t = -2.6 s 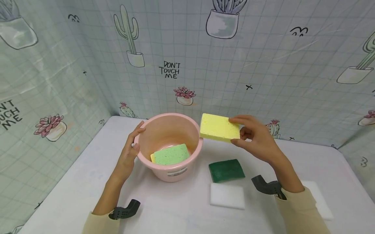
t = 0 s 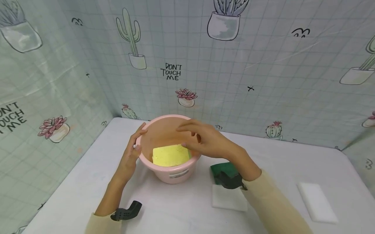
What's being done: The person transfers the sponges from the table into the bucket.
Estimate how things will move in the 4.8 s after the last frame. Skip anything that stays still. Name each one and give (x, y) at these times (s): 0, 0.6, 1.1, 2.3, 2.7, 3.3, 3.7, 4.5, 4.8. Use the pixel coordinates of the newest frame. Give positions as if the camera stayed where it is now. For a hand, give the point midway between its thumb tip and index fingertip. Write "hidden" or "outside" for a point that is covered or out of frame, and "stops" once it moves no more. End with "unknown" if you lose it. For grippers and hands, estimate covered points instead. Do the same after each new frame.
dark green scouring sponge: (221, 171) (221, 171) (221, 171) (221, 171) (224, 180) (223, 181) (223, 183) (229, 175) (229, 174)
right hand: (179, 139) (211, 145) (227, 159) (237, 173) (237, 175) (237, 177) (238, 177) (244, 172) (244, 171)

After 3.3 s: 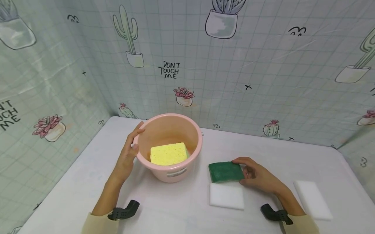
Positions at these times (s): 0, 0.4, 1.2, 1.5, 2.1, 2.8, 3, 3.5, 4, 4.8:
dark green scouring sponge: (226, 172) (226, 172) (231, 165) (231, 164) (234, 145) (210, 132) (199, 133) (175, 138) (167, 142) (164, 145)
right hand: (236, 173) (237, 173) (243, 168) (243, 166) (248, 149) (226, 134) (215, 134) (192, 135) (179, 138) (175, 142)

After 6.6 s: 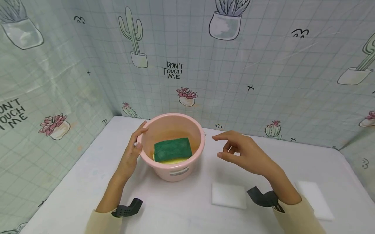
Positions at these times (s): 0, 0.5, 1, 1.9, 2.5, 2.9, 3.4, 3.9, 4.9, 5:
white sponge: (229, 196) (229, 196) (229, 196) (229, 195) (229, 195) (229, 196) (228, 195) (230, 184) (214, 151) (210, 147)
right hand: (215, 149) (231, 166) (242, 184) (241, 197) (241, 198) (241, 198) (241, 196) (244, 186) (229, 154) (224, 150)

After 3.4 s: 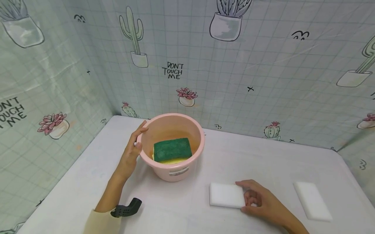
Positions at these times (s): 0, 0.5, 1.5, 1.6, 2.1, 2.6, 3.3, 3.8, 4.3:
white sponge: (227, 195) (229, 184) (213, 152) (209, 148) (185, 131) (171, 132) (168, 132) (165, 137) (165, 137)
right hand: (240, 197) (242, 187) (228, 155) (224, 151) (200, 133) (184, 129) (180, 127) (182, 126) (206, 126)

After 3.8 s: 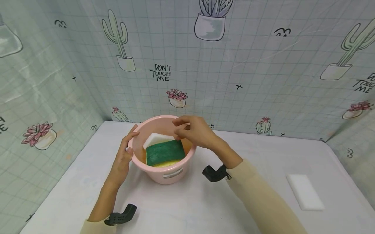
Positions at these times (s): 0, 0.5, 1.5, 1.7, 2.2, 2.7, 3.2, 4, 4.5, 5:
right hand: (173, 128) (196, 127) (266, 165) (276, 171) (304, 185) (317, 191) (313, 194) (308, 197) (302, 195) (303, 195)

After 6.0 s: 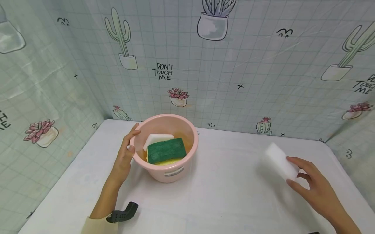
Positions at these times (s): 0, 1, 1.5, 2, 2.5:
white sponge: (282, 162) (224, 136) (202, 135) (177, 135) (164, 141)
right hand: (287, 170) (234, 145) (212, 140) (187, 138) (176, 141)

